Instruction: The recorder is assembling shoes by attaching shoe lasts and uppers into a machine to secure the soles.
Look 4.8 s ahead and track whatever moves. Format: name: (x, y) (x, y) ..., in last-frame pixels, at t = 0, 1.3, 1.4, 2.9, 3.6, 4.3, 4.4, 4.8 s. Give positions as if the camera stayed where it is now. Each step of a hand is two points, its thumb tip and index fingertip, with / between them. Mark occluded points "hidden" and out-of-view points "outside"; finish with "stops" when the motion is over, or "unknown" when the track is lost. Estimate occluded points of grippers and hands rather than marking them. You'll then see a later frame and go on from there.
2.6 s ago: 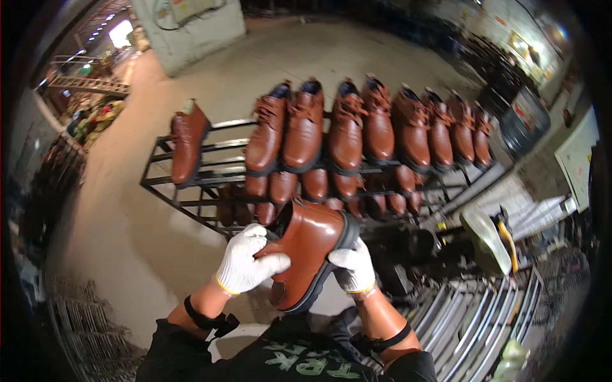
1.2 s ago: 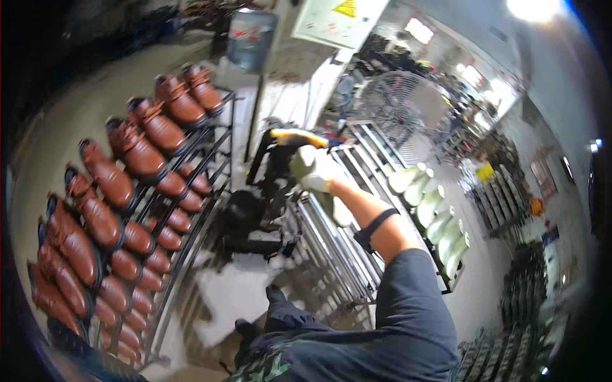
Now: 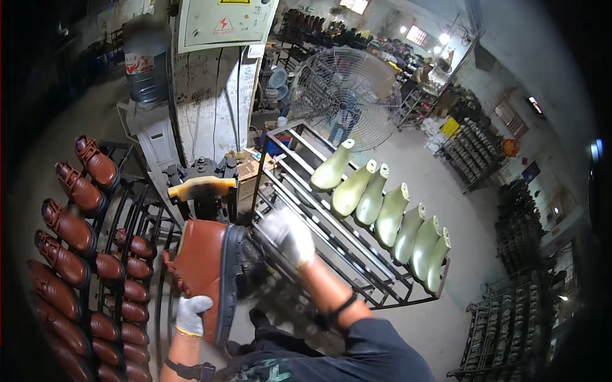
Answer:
brown leather shoe: (206, 275) (230, 251) (227, 247) (238, 263) (239, 253) (237, 255) (248, 248) (250, 247)
left hand: (218, 300)/(221, 271) (227, 245)/(221, 228) (226, 248)/(219, 230) (240, 271)/(227, 252) (262, 271)/(238, 258) (282, 278)/(247, 264) (291, 273)/(258, 264) (296, 275)/(273, 271)
right hand: (294, 227)/(288, 219) (237, 241)/(235, 234) (236, 245)/(234, 236) (209, 216)/(223, 200) (220, 211)/(228, 200) (226, 232)/(231, 197) (227, 216)/(233, 180) (240, 226)/(243, 190)

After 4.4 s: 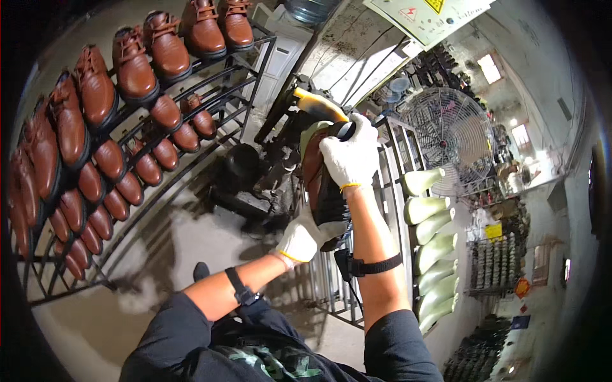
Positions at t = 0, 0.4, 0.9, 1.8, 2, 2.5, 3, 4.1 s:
brown leather shoe: (327, 180) (327, 181) (316, 290) (170, 271) (142, 290) (32, 279) hidden hidden
pale green shoe last: (311, 136) (311, 136) (311, 136) (311, 136) (311, 136) (311, 136) (311, 136) (428, 164)
left hand: (342, 228)/(310, 203) (341, 233)/(315, 219) (291, 281)/(283, 265) (142, 303)/(138, 278) (122, 344)/(108, 299) unknown
right hand: (336, 140)/(360, 117) (340, 156)/(365, 130) (321, 305)/(354, 271) (168, 321)/(151, 265) (136, 316)/(109, 262) (122, 277)/(114, 251) (322, 200)/(326, 187) (324, 239)/(320, 237)

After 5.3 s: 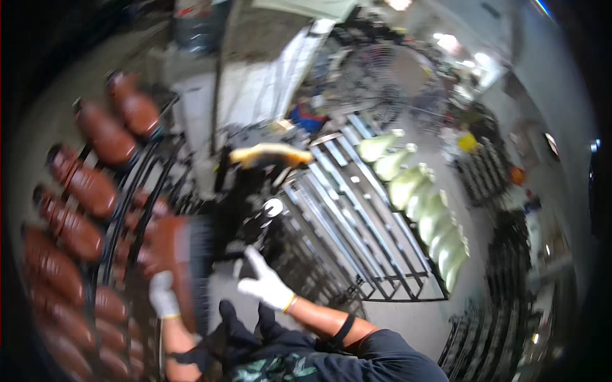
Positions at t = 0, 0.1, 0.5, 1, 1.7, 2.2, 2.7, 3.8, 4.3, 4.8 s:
brown leather shoe: (180, 267) (258, 275) (311, 239) (311, 217) (300, 236) (305, 234) (236, 311) (135, 234) stops
brown leather shoe: (110, 304) (110, 304) (110, 304) (110, 304) (110, 304) (110, 304) (110, 304) (115, 319) (213, 288) (315, 271)
pale green shoe last: hidden hidden hidden hidden hidden hidden (301, 228) (341, 252) (402, 276) (416, 278)
left hand: (174, 272)/(178, 267) (232, 281)/(234, 280) (299, 250)/(290, 239) (252, 226)/(252, 218) (287, 232)/(271, 212) (310, 251)/(264, 224) (229, 325)/(235, 308) (108, 298)/(108, 299) (200, 294)/(192, 276) (308, 274)/(307, 269)
right hand: (245, 284)/(256, 251) (266, 270)/(277, 237) (316, 220)/(331, 190) (281, 211)/(306, 163) (296, 241)/(291, 231) (311, 241)/(301, 238) (257, 324)/(254, 317) (335, 239)/(328, 235) (398, 285)/(396, 279) (325, 266)/(334, 248)

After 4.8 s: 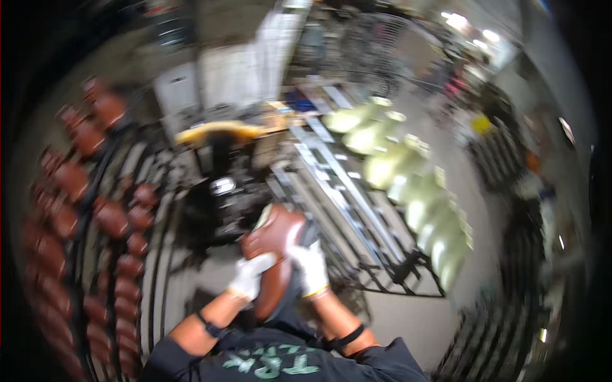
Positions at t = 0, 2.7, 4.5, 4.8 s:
brown leather shoe: (277, 256) (133, 281) (103, 260) (103, 260)
brown leather shoe: (97, 307) (97, 307) (297, 255) (266, 224)
left hand: (268, 258)/(271, 253) (132, 276)/(127, 272) (290, 272)/(293, 268) (252, 272)/(255, 263)
right hand: (290, 250)/(305, 230) (227, 275)/(232, 271) (318, 252)/(320, 239) (267, 211)/(291, 168)

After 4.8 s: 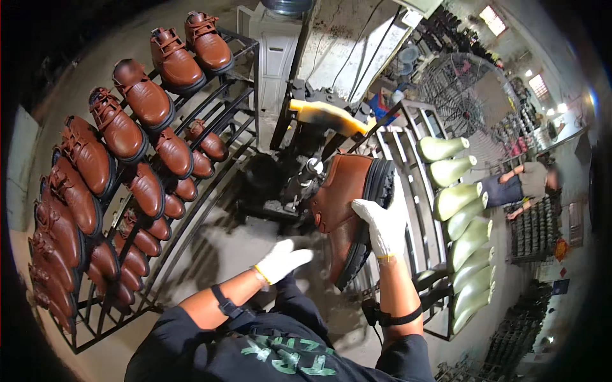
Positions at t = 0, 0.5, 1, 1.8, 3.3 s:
brown leather shoe: (350, 215) (345, 185) (331, 212) (328, 193) (116, 282)
left hand: (307, 254)/(310, 247) (309, 181)/(302, 181) (321, 189)/(313, 162) (320, 222)/(306, 186) (106, 280)/(120, 272)
right hand: (356, 203)/(386, 173) (335, 164)/(362, 127) (332, 192)/(330, 178) (332, 213)/(327, 213) (336, 252)/(332, 244)

